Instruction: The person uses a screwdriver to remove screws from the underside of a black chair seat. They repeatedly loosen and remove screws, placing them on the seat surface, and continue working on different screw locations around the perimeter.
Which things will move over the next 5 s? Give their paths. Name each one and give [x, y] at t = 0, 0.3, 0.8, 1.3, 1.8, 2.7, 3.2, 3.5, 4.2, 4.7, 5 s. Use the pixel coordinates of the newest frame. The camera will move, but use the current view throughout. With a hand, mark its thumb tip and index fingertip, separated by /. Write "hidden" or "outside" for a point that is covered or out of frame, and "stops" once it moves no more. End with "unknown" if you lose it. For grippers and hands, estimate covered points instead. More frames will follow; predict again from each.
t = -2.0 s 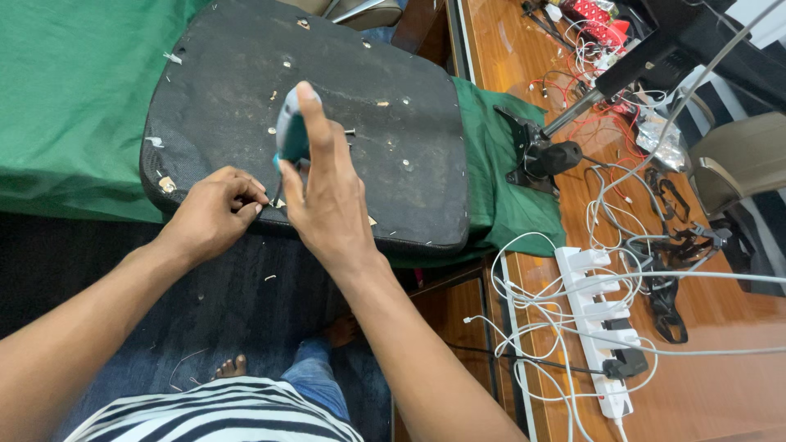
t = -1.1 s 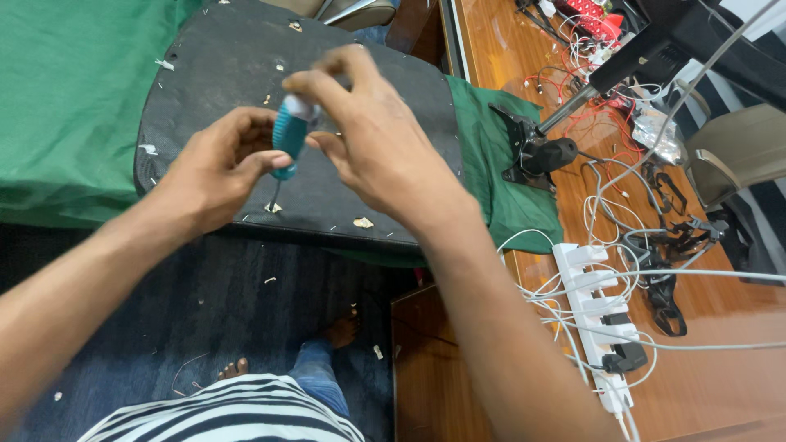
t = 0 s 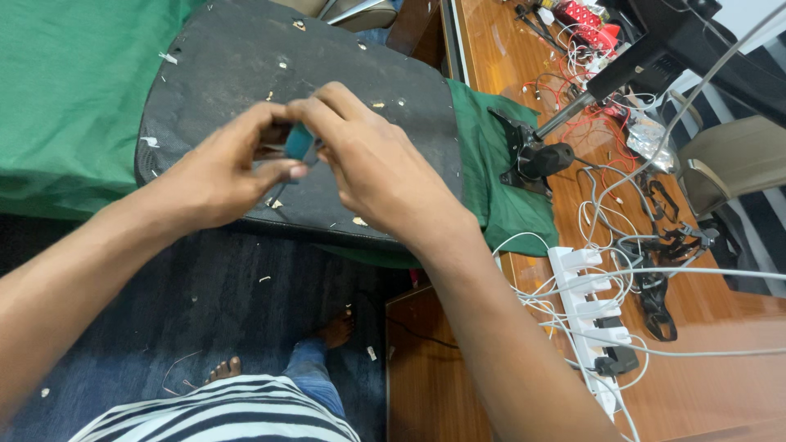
teal and grey screwdriver: [296, 147] [300, 152] [324, 169] [399, 188] [402, 184] [396, 188] [399, 187] [401, 190] [460, 189] [505, 187] [500, 183]
bunch of metal screws: [350, 139] [350, 139] [350, 139] [350, 139] [350, 139] [350, 139] [350, 139] [350, 139] [349, 135] [425, 147] [461, 152]
metal screw: [269, 204] [274, 203] [270, 203] hidden hidden hidden hidden [293, 165] hidden hidden hidden
left hand: [312, 172]/[306, 115] [312, 173]/[316, 122] [276, 204]/[286, 181] [273, 196]/[273, 196] [285, 206]/[273, 197] [275, 206]/[271, 192] [278, 194]/[275, 178] [293, 168]/[301, 172] [350, 149]/[330, 129] [382, 126]/[371, 125] [464, 137]/[466, 149]
right hand: [304, 158]/[290, 110] [293, 177]/[285, 111] [327, 149]/[363, 153] [434, 201]/[420, 208] [439, 204]/[423, 212] [431, 207]/[419, 214] [434, 208]/[420, 213] [437, 211]/[422, 214] [475, 216]/[474, 216] [509, 208]/[515, 213] [503, 199]/[506, 203]

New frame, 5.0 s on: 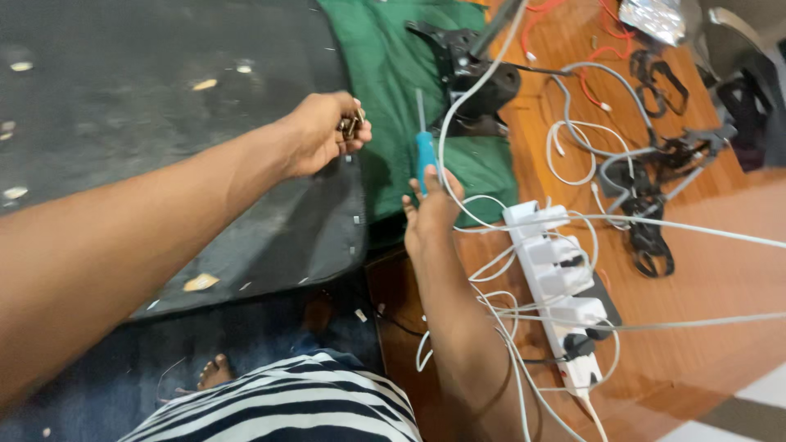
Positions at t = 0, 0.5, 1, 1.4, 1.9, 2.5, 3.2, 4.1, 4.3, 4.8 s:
teal and grey screwdriver: [425, 145] [423, 132] [402, 142] [404, 138] [411, 128] [221, 276] [167, 304] [151, 322] [136, 308] [88, 266]
bunch of metal screws: [352, 124] [365, 131] [375, 136] stops
metal screw: [200, 284] [200, 284] [200, 284] [200, 284] [200, 284] [200, 284] [190, 301] [200, 282] hidden hidden
left hand: [353, 100]/[361, 115] [386, 80]/[376, 91] [379, 110]/[375, 113] [261, 133]/[271, 121] [193, 215]/[204, 210] [192, 276]/[185, 254] [202, 285]/[192, 274] [201, 283]/[197, 270] [187, 300]/[194, 260] [154, 295]/[161, 268]
right hand: [430, 169]/[439, 168] [429, 160]/[441, 160] [399, 173]/[417, 161] [408, 169]/[424, 148] [442, 126]/[491, 103] [249, 263]/[288, 213] [137, 308]/[158, 237] [56, 295]/[39, 259] [94, 343]/[33, 326] [22, 371]/outside

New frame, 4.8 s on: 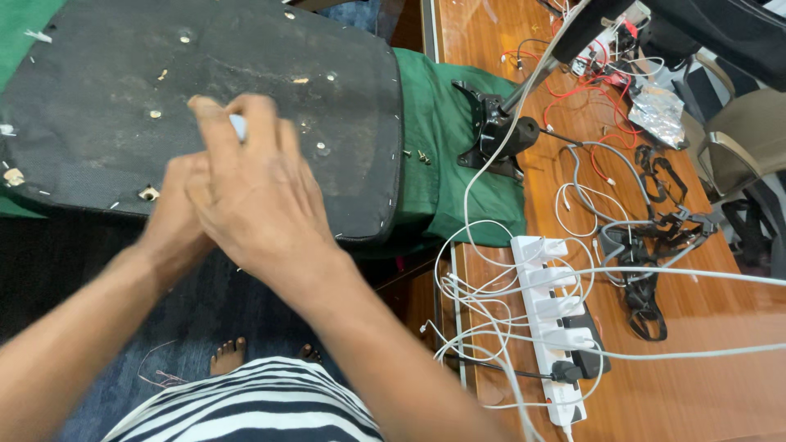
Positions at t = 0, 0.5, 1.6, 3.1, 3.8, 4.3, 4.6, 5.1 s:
teal and grey screwdriver: [237, 128] [253, 154] [251, 147] [235, 148] [231, 148] [251, 151] [266, 156] [240, 163]
metal screw: hidden hidden [259, 216] [244, 213] [237, 215] [252, 211] [256, 212] [258, 213]
left hand: [256, 180]/[261, 170] [275, 183]/[251, 125] [263, 176]/[261, 123] [254, 177]/[250, 131] [251, 173]/[260, 116] [255, 196]/[251, 156] [258, 213]/[265, 188] [262, 212]/[261, 203]
right hand: [191, 168]/[193, 94] [234, 173]/[240, 130] [236, 151]/[246, 106] [213, 145]/[217, 96] [218, 144]/[215, 95] [216, 148]/[254, 123] [271, 151]/[272, 129] [239, 164]/[221, 121]

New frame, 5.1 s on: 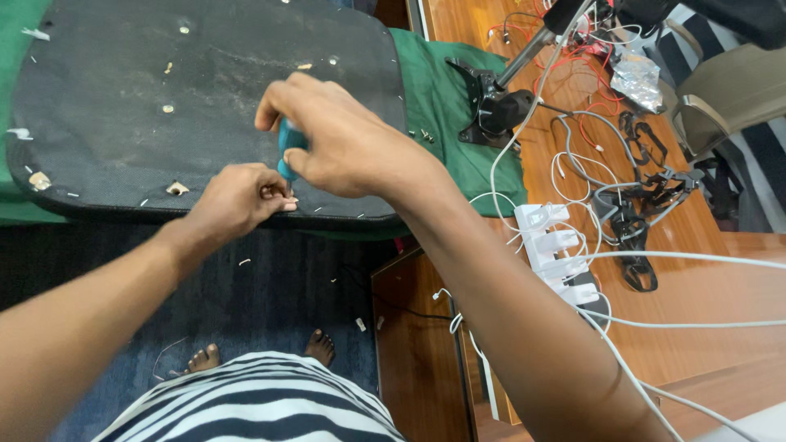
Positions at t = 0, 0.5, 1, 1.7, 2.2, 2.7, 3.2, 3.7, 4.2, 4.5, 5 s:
teal and grey screwdriver: [290, 150] [299, 154] [290, 171] [310, 162] [315, 169] [293, 156] [292, 165] [271, 140] [279, 145] [285, 149] [292, 152]
metal screw: [290, 201] [288, 198] [287, 197] [285, 198] [287, 197] [289, 195] [286, 204] [270, 202] [274, 211] [270, 214] hidden
left hand: [290, 200]/[287, 191] [285, 212]/[287, 190] [294, 203]/[284, 194] [289, 202]/[281, 196] [288, 206]/[299, 169] [301, 170]/[296, 151] [276, 202]/[284, 167] [292, 166]/[284, 120] [290, 167]/[288, 130] [293, 175]/[289, 125] [294, 178]/[291, 126]
right hand: [290, 151]/[272, 109] [300, 177]/[288, 143] [293, 178]/[281, 143] [298, 152]/[328, 127] [332, 173]/[314, 143] [278, 123]/[311, 100] [298, 178]/[282, 145] [270, 139]/[262, 88] [261, 152]/[264, 106] [274, 147]/[272, 98] [276, 156]/[299, 108]

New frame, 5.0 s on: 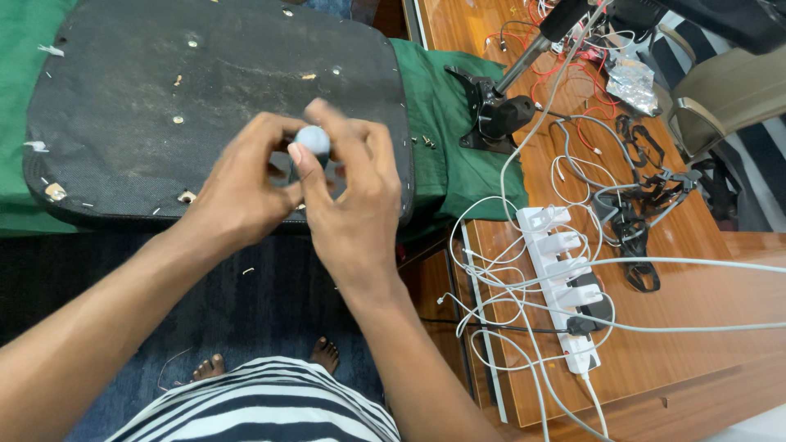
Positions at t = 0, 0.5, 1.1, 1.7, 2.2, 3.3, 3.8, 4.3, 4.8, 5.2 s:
left hand: [310, 177]/[306, 127] [317, 189]/[309, 143] [311, 174]/[315, 125] [316, 174]/[317, 124] [320, 187]/[305, 138] [320, 182]/[317, 131] [310, 189]/[306, 146] [312, 183]/[313, 132] [320, 181]/[318, 131] [324, 191]/[324, 134]
right hand: [297, 152]/[319, 106] [283, 162]/[296, 118] [308, 142]/[321, 96] [317, 139]/[326, 100] [287, 164]/[301, 119] [296, 169]/[308, 111] [310, 161]/[317, 114] [307, 162]/[318, 112] [313, 164]/[320, 118] [308, 165]/[308, 119]

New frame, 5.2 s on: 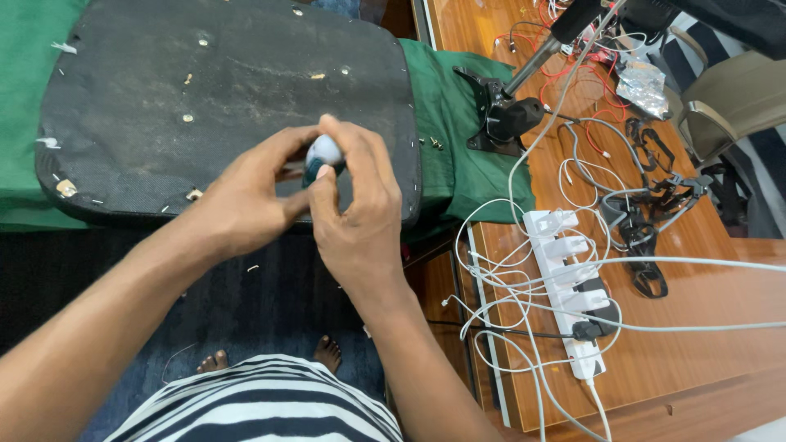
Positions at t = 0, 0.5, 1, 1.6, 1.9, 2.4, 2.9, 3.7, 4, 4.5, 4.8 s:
teal and grey screwdriver: [321, 160] [316, 169] [321, 154] [336, 150] [332, 145] [318, 157] [327, 150] [316, 144] [327, 143] stops
left hand: [332, 189]/[333, 132] [317, 191]/[314, 158] [319, 185]/[319, 135] [327, 183]/[332, 127] [325, 182]/[322, 131] [319, 187]/[320, 142] [321, 182]/[317, 136] [322, 176]/[324, 131] [325, 177]/[329, 126] [324, 181]/[315, 132] [324, 175]/[321, 132]
right hand: [318, 164]/[318, 118] [302, 171]/[315, 130] [320, 158]/[327, 109] [322, 155]/[339, 104] [324, 151]/[332, 97] [307, 161]/[322, 122] [315, 158]/[323, 113] [298, 160]/[321, 110] [322, 141]/[331, 99] [310, 147]/[325, 105] [312, 152]/[323, 109]

